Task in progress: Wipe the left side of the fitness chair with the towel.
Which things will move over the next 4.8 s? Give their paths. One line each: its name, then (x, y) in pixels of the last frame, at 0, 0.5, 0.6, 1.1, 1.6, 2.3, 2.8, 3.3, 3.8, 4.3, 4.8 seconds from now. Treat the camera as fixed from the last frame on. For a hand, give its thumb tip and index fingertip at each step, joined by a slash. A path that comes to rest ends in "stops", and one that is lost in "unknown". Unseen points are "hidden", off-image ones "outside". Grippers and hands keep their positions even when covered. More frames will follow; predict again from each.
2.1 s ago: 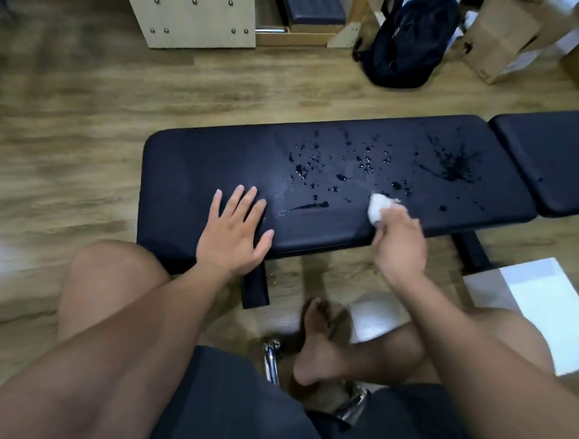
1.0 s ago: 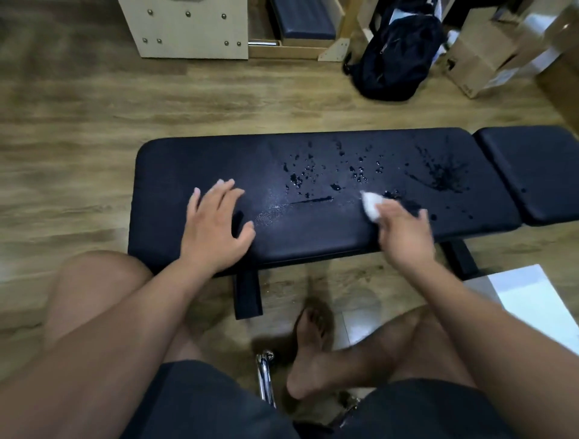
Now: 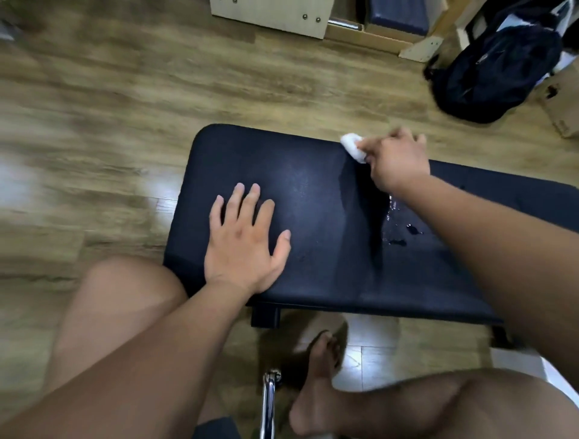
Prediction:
white towel: (355, 147) (326, 243) (325, 284) (314, 141) (297, 280) (317, 137) (315, 295) (402, 247) (493, 260) (340, 270) (335, 198)
right hand: (376, 159)/(357, 144) (347, 276)/(325, 265) (343, 311)/(321, 302) (338, 145)/(321, 139) (319, 306)/(300, 295) (333, 144)/(322, 132) (343, 315)/(321, 301) (385, 263)/(387, 254) (496, 278)/(494, 271) (367, 297)/(358, 279) (339, 232)/(334, 212)

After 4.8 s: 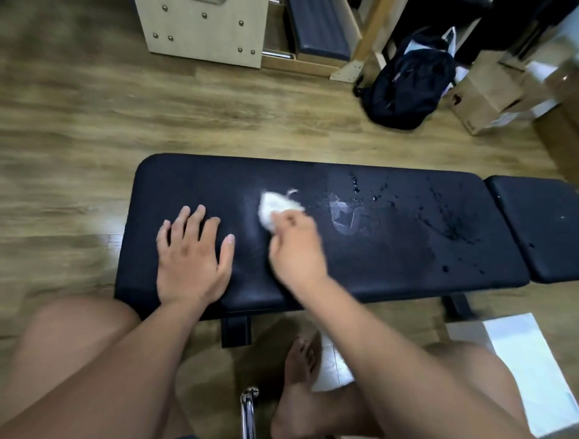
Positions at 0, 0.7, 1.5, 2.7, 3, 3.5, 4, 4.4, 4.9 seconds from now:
white towel: (276, 208) (312, 178) (289, 161) (422, 248) (217, 258) (317, 249) (315, 224) (144, 223) (423, 211)
left hand: (227, 236)/(213, 222) (226, 237)/(212, 224) (225, 238)/(211, 225) (207, 232)/(205, 216) (141, 273)/(145, 250) (143, 279)/(136, 257) (140, 264)/(120, 235) (167, 281)/(123, 242) (232, 298)/(179, 239)
right hand: (284, 238)/(278, 221) (309, 208)/(306, 198) (290, 192)/(282, 184) (419, 264)/(414, 253) (223, 285)/(211, 274) (336, 272)/(328, 262) (315, 246)/(313, 234) (160, 239)/(158, 234) (417, 215)/(417, 221)

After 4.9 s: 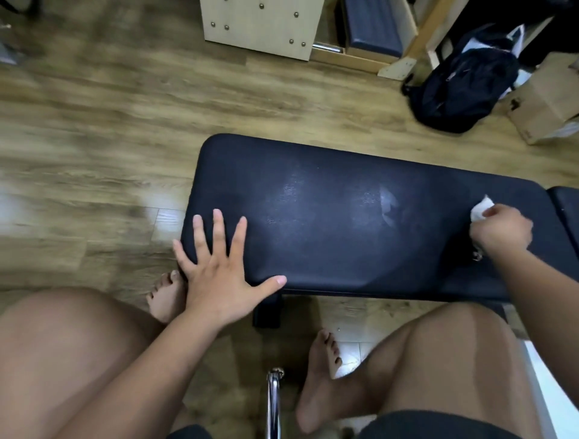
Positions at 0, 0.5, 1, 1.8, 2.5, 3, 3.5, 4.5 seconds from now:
white towel: (481, 213) (205, 153) (457, 171) (368, 224) (518, 270) (431, 265) outside (493, 249)
left hand: (284, 275)/(239, 213) (279, 279)/(240, 217) (284, 285)/(242, 218) (285, 285)/(244, 217) (366, 321)/(377, 275) (373, 335)/(379, 282) (399, 324)/(383, 281) (409, 316)/(407, 268)
right hand: (474, 216)/(472, 224) (211, 174)/(207, 162) (440, 184)/(447, 185) (382, 245)/(378, 235) (519, 291)/(511, 273) (434, 297)/(422, 280) outside/(574, 274) (496, 268)/(482, 257)

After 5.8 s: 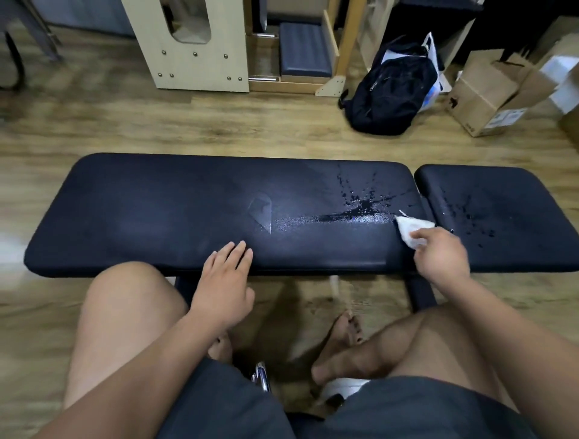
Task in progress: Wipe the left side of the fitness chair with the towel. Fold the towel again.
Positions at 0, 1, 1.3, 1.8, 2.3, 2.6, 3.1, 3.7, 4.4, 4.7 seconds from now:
white towel: (413, 231) (279, 277) (295, 302) (292, 292) (325, 278) (330, 240) (281, 238) (274, 245) (283, 263) (288, 239)
left hand: (246, 285)/(246, 250) (272, 282)/(275, 280) (277, 297)/(284, 293) (262, 286)/(270, 283) (267, 303)/(264, 295) (271, 261)/(275, 261) (257, 257)/(266, 260) (244, 255)/(237, 254) (258, 271)/(257, 268) (258, 235)/(261, 221)
right hand: (421, 249)/(409, 238) (288, 268)/(280, 266) (301, 262)/(276, 289) (316, 272)/(307, 269) (347, 231)/(345, 235) (354, 160)/(355, 164) (277, 297)/(267, 277) (284, 238)/(280, 228) (302, 269)/(298, 262) (311, 227)/(314, 212)

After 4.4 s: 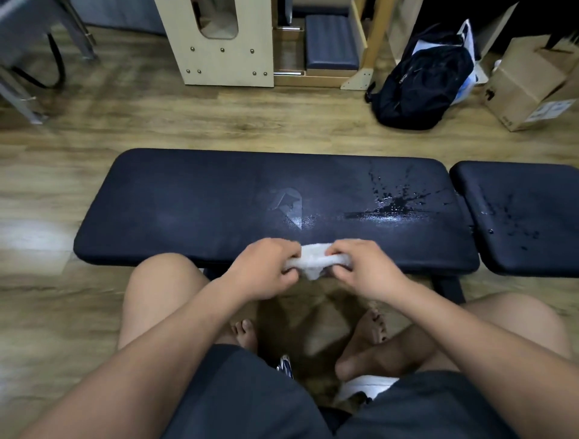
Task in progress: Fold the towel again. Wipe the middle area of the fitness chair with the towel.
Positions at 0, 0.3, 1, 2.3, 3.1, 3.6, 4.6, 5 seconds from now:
white towel: (316, 260) (320, 236) (318, 227) (299, 282) (467, 240) (263, 218) (282, 206) (434, 196)
left hand: (292, 267)/(291, 264) (290, 231)/(293, 217) (295, 224)/(301, 224) (273, 299)/(281, 296) (247, 252)/(228, 214) (250, 256)/(252, 208) (221, 253)/(209, 200) (240, 249)/(235, 194)
right hand: (334, 267)/(331, 259) (344, 224)/(347, 209) (333, 231)/(331, 222) (326, 297)/(317, 286) (476, 256)/(478, 246) (273, 235)/(275, 229) (305, 218)/(308, 219) (415, 209)/(424, 216)

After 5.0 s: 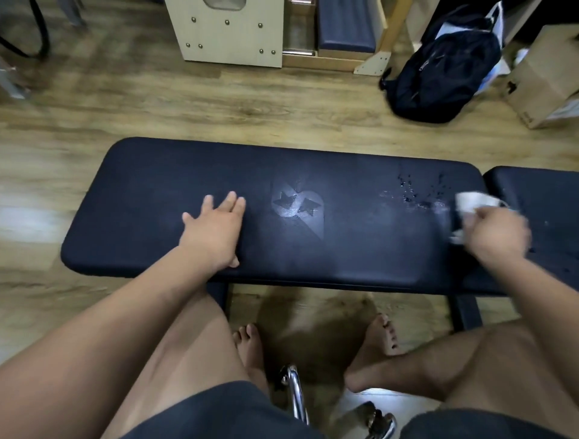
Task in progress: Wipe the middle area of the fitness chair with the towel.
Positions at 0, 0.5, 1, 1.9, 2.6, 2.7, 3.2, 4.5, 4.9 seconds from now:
white towel: (474, 208) (472, 192) (276, 178) (397, 150) (335, 192) (449, 207) (292, 218) (139, 189) (368, 162)
left hand: (253, 262)/(247, 197) (285, 263)/(249, 203) (284, 264)/(247, 205) (288, 259)/(252, 198) (282, 252)/(241, 216) (278, 251)/(241, 217) (243, 264)/(240, 249) (117, 222)/(101, 210) (117, 223)/(102, 209)
right hand: (451, 221)/(460, 230) (479, 212)/(480, 218) (300, 199)/(296, 197) (408, 171)/(410, 173) (370, 218)/(364, 213) (461, 235)/(456, 234) (291, 244)/(292, 239) (147, 211)/(149, 206) (376, 178)/(380, 173)

